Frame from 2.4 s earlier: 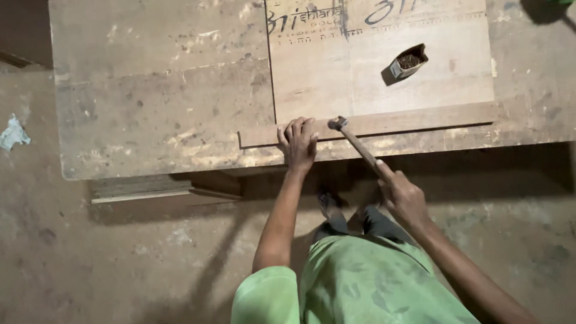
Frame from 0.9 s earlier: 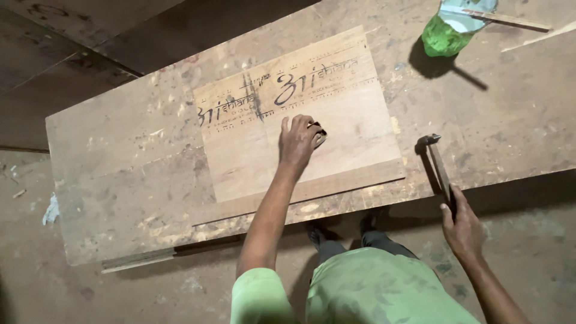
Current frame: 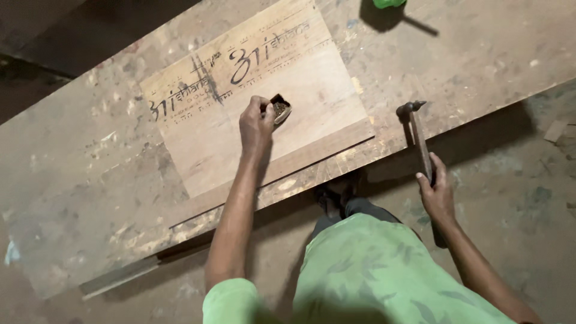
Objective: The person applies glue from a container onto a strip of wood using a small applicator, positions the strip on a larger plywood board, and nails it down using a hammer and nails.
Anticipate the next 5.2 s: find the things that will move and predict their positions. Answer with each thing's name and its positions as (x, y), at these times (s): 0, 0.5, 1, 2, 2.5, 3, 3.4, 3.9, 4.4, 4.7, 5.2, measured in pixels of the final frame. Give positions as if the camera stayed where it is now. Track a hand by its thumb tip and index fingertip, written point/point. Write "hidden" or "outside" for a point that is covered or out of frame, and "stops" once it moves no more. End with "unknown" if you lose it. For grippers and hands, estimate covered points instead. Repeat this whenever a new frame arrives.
hammer with wooden handle: (422, 151) (418, 182) (384, 165) (367, 167) (375, 168) (380, 165) (415, 174) (340, 173) (331, 173) (327, 172) (350, 175)
left hand: (270, 109)/(273, 111) (336, 139)/(339, 137) (343, 141)/(343, 140) (272, 118)/(273, 109) (274, 114)/(271, 111) (247, 144)/(254, 140) (293, 153)/(294, 151) (300, 153)/(299, 151) (281, 157)/(274, 145) stops
right hand: (419, 176)/(431, 155) (414, 209)/(430, 187) (394, 200)/(399, 176) (391, 202)/(390, 176) (393, 204)/(391, 177) (399, 203)/(399, 173) (412, 199)/(426, 174) (360, 203)/(356, 178) (349, 206)/(347, 185) (352, 206)/(347, 192) (358, 205)/(351, 190)

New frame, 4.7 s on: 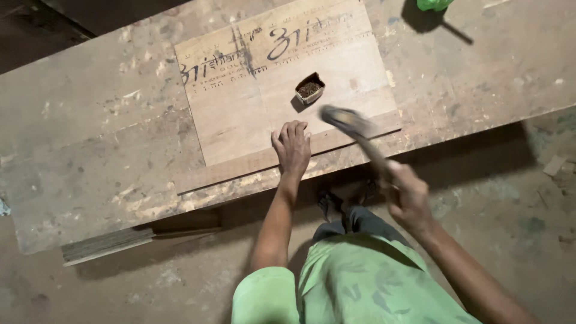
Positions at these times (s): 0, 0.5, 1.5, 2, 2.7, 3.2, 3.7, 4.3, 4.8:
hammer with wooden handle: (367, 146) (385, 155) (385, 153) (379, 152) (367, 171) (360, 186) (324, 176) (312, 170) (310, 163)
left hand: (311, 138)/(304, 125) (312, 137)/(306, 124) (318, 86)/(321, 81) (321, 85)/(320, 78) (222, 150)/(221, 149) (271, 152)/(271, 147) (284, 151)/(284, 147) (273, 150)/(269, 140) (272, 151)/(266, 141)
right hand: (385, 183)/(385, 165) (388, 186)/(385, 168) (404, 183)/(400, 157) (397, 183)/(395, 159) (373, 197)/(381, 175) (364, 213)/(374, 191) (336, 208)/(341, 183) (325, 199)/(321, 176) (335, 196)/(328, 177)

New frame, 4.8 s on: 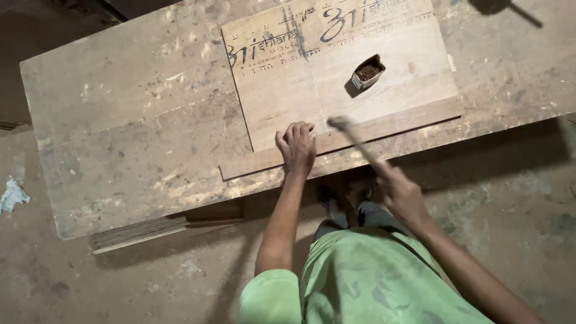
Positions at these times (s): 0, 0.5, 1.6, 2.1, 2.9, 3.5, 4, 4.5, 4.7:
hammer with wooden handle: (362, 149) (363, 157) (421, 144) (421, 143) (350, 172) (295, 169) (299, 170) (294, 162) (317, 176)
left hand: (316, 136)/(311, 125) (315, 135)/(309, 124) (362, 71)/(374, 72) (362, 67)/(363, 65) (266, 150)/(267, 146) (278, 154)/(279, 148) (265, 155)/(261, 144) stops
right hand: (387, 185)/(382, 164) (383, 188)/(378, 164) (431, 179)/(431, 154) (430, 173)/(433, 149) (361, 200)/(369, 178) (325, 200)/(321, 175) (330, 200)/(324, 175) (323, 196)/(322, 174) (323, 198)/(321, 182)

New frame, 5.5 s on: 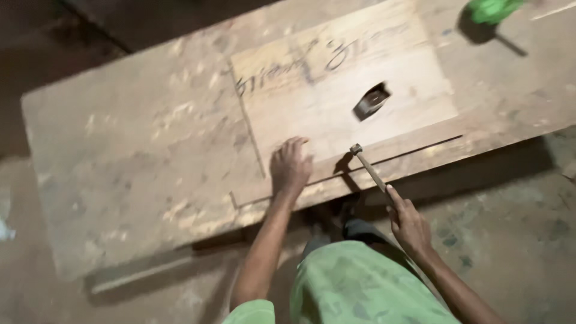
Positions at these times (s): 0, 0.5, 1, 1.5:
hammer with wooden handle: (373, 174) (403, 162) (222, 121) (169, 132)
small cardboard box of nails: (373, 100) (370, 89) (161, 152) (136, 171)
left hand: (314, 156)/(307, 138) (358, 98)/(359, 85) (170, 150)/(153, 156) (255, 201)/(250, 177)
right hand: (391, 211)/(390, 186) (415, 203)/(420, 178) (250, 146)/(247, 123) (272, 197)/(265, 173)

